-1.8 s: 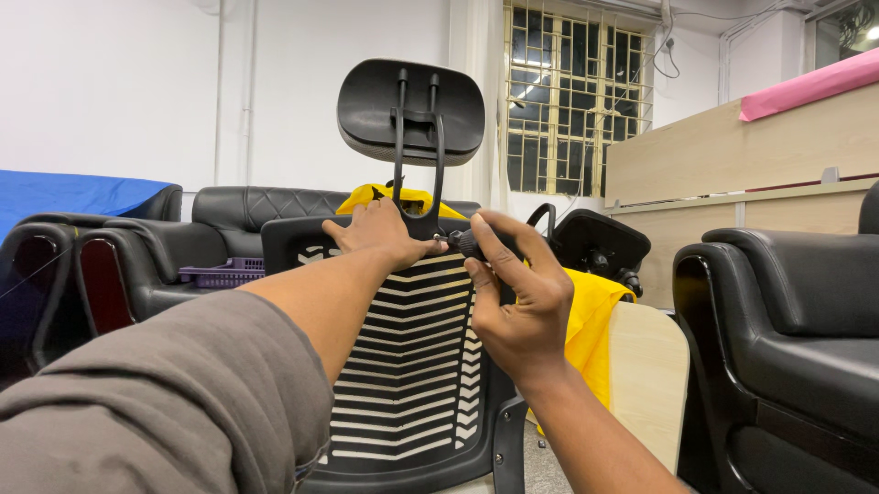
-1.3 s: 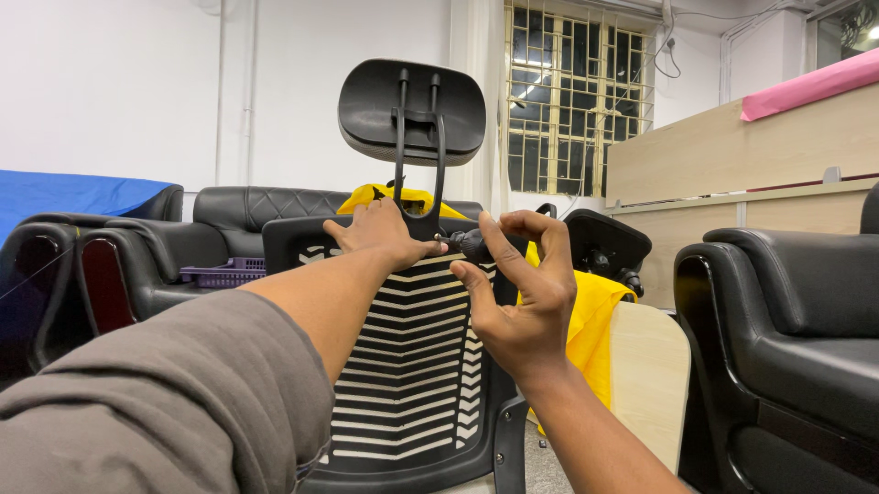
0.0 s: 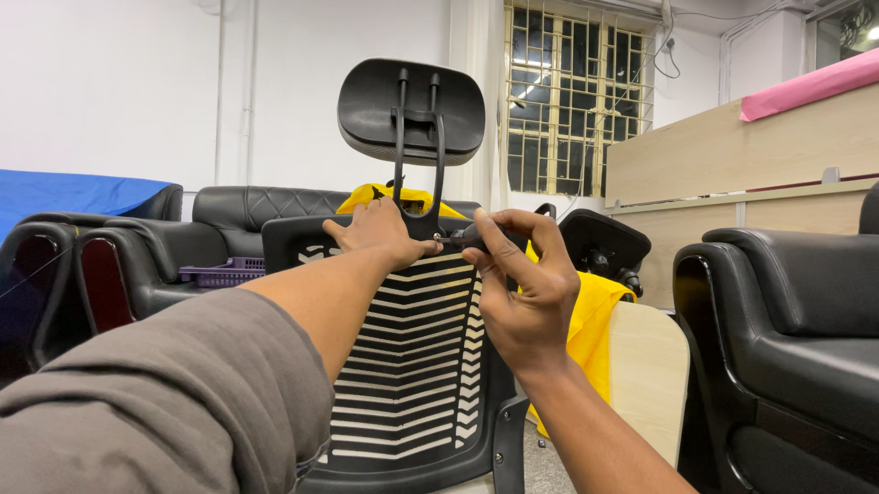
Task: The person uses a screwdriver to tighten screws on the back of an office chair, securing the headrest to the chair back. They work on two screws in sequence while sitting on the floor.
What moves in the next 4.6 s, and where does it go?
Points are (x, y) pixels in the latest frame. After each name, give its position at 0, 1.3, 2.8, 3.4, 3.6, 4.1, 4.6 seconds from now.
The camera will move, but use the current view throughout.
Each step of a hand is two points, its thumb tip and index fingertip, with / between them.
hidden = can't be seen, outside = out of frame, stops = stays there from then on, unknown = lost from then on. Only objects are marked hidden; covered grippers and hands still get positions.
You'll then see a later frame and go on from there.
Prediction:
right hand: (479, 250)/(476, 208) (477, 249)/(498, 211) (481, 243)/(503, 212) (472, 258)/(492, 213) (489, 262)/(479, 218) (484, 261)/(484, 212) (486, 258)/(487, 209)

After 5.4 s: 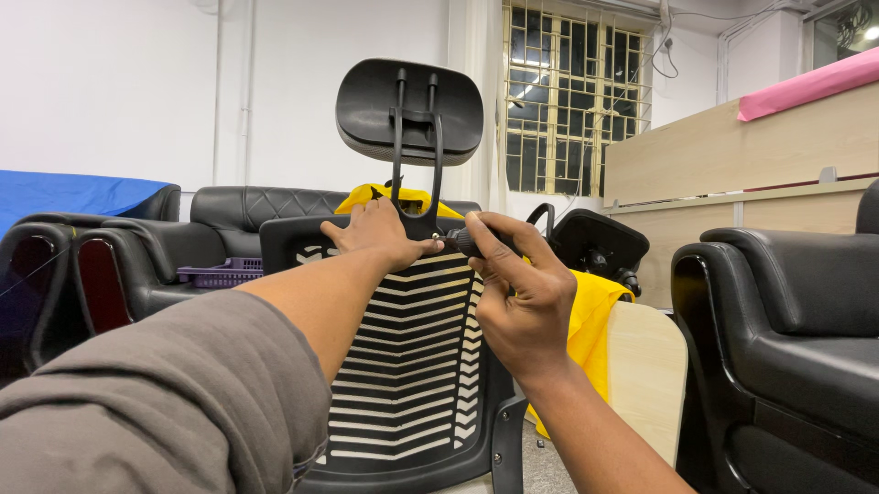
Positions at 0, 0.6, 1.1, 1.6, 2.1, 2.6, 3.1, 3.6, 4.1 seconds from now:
black-handled screwdriver: (464, 242) (469, 242) (470, 241) (474, 241) (470, 241) (475, 239) (475, 242) (474, 248) (482, 244)
right hand: (481, 258)/(467, 214) (489, 259)/(475, 213) (488, 259)/(478, 212) (487, 258)/(489, 214) (476, 260)/(481, 215) (468, 257)/(487, 209) (471, 257)/(486, 209) (458, 261)/(488, 218) (462, 251)/(498, 222)

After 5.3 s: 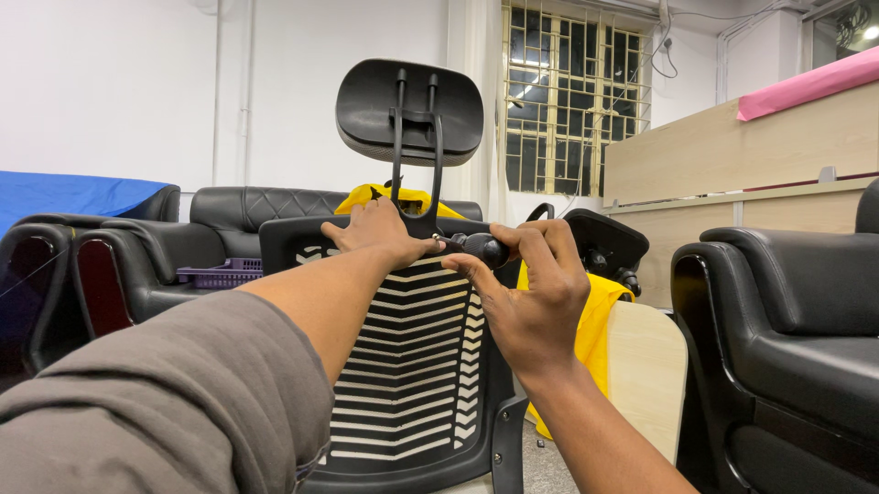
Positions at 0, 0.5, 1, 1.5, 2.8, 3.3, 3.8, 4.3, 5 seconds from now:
right hand: (450, 257)/(495, 232) (476, 260)/(490, 215) (470, 261)/(491, 219) (478, 255)/(473, 218) (472, 265)/(484, 219) (483, 271)/(480, 220) (466, 275)/(463, 228) (488, 275)/(474, 221) (462, 267)/(470, 222)

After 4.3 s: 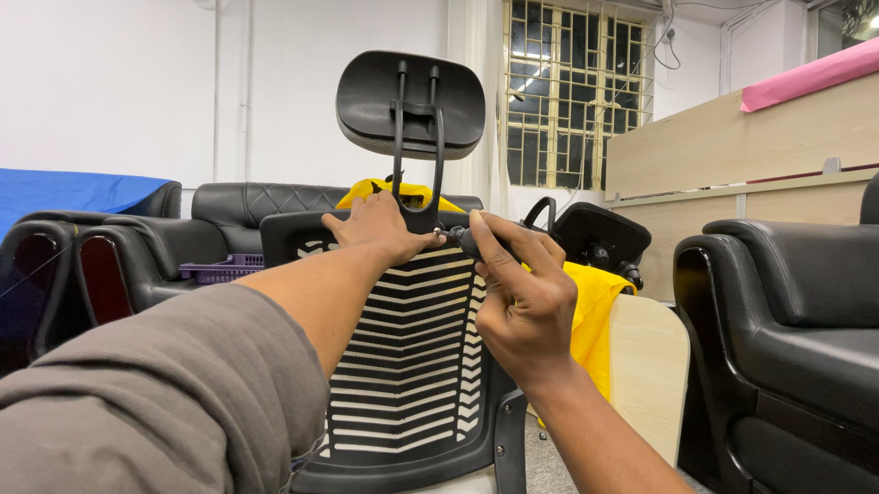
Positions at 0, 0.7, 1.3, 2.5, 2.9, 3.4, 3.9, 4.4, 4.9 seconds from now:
right hand: (487, 268)/(472, 214) (460, 261)/(468, 215) (479, 262)/(466, 214) (443, 274)/(455, 226) (456, 263)/(473, 212) (464, 247)/(479, 200) (454, 255)/(460, 209) (469, 244)/(485, 197) (466, 246)/(494, 204)

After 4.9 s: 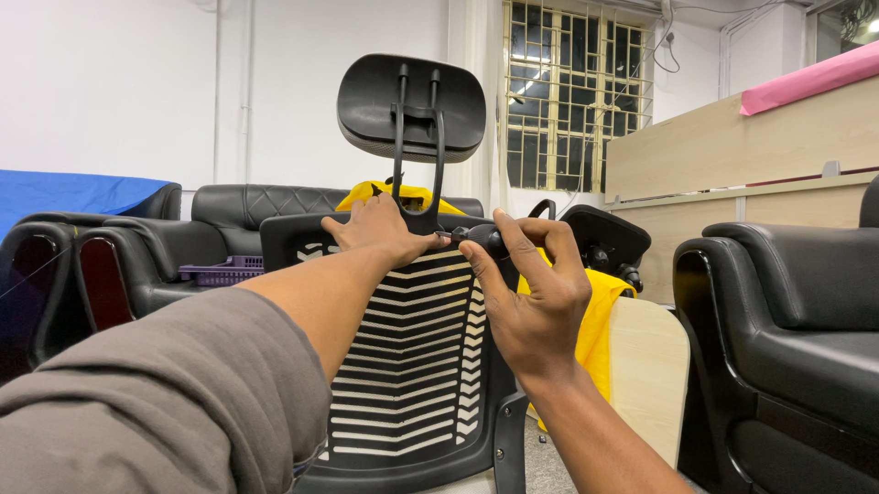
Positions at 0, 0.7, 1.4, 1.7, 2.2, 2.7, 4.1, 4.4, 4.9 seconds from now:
black-handled screwdriver: (478, 239) (477, 236) (477, 224) (471, 239) (462, 249) (462, 246) (474, 256) stops
right hand: (468, 250)/(497, 208) (459, 251)/(495, 204) (471, 232)/(488, 184) (458, 254)/(476, 202) (455, 268)/(470, 223) (482, 270)/(465, 223) (449, 272)/(493, 241) (445, 274)/(487, 241) (467, 276)/(476, 230)

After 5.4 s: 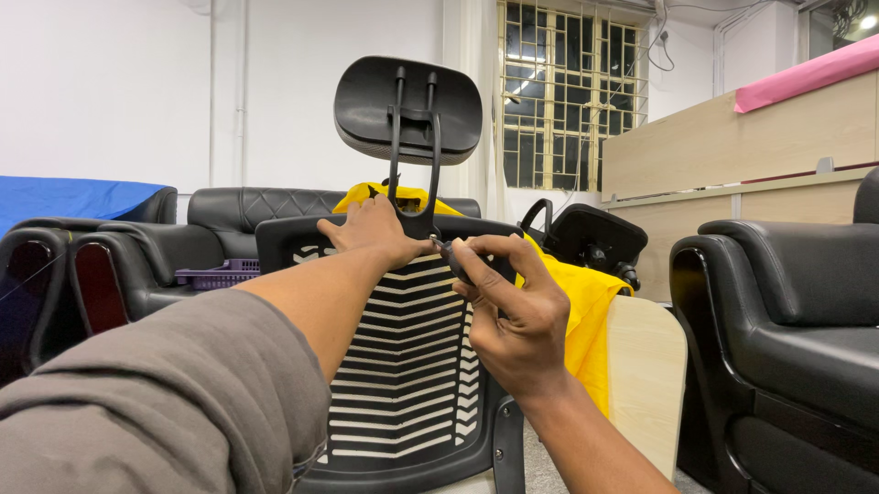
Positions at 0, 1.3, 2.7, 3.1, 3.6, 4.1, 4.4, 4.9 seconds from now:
black-handled screwdriver: (455, 258) (479, 251) (461, 266) (449, 278) (459, 267) (456, 270) (459, 272) (463, 276)
right hand: (468, 282)/(450, 239) (467, 263)/(492, 228) (443, 289)/(470, 250) (422, 305)/(452, 266) (467, 292)/(464, 243) (465, 300)/(446, 265) (454, 292)/(467, 259) (447, 298)/(477, 279)

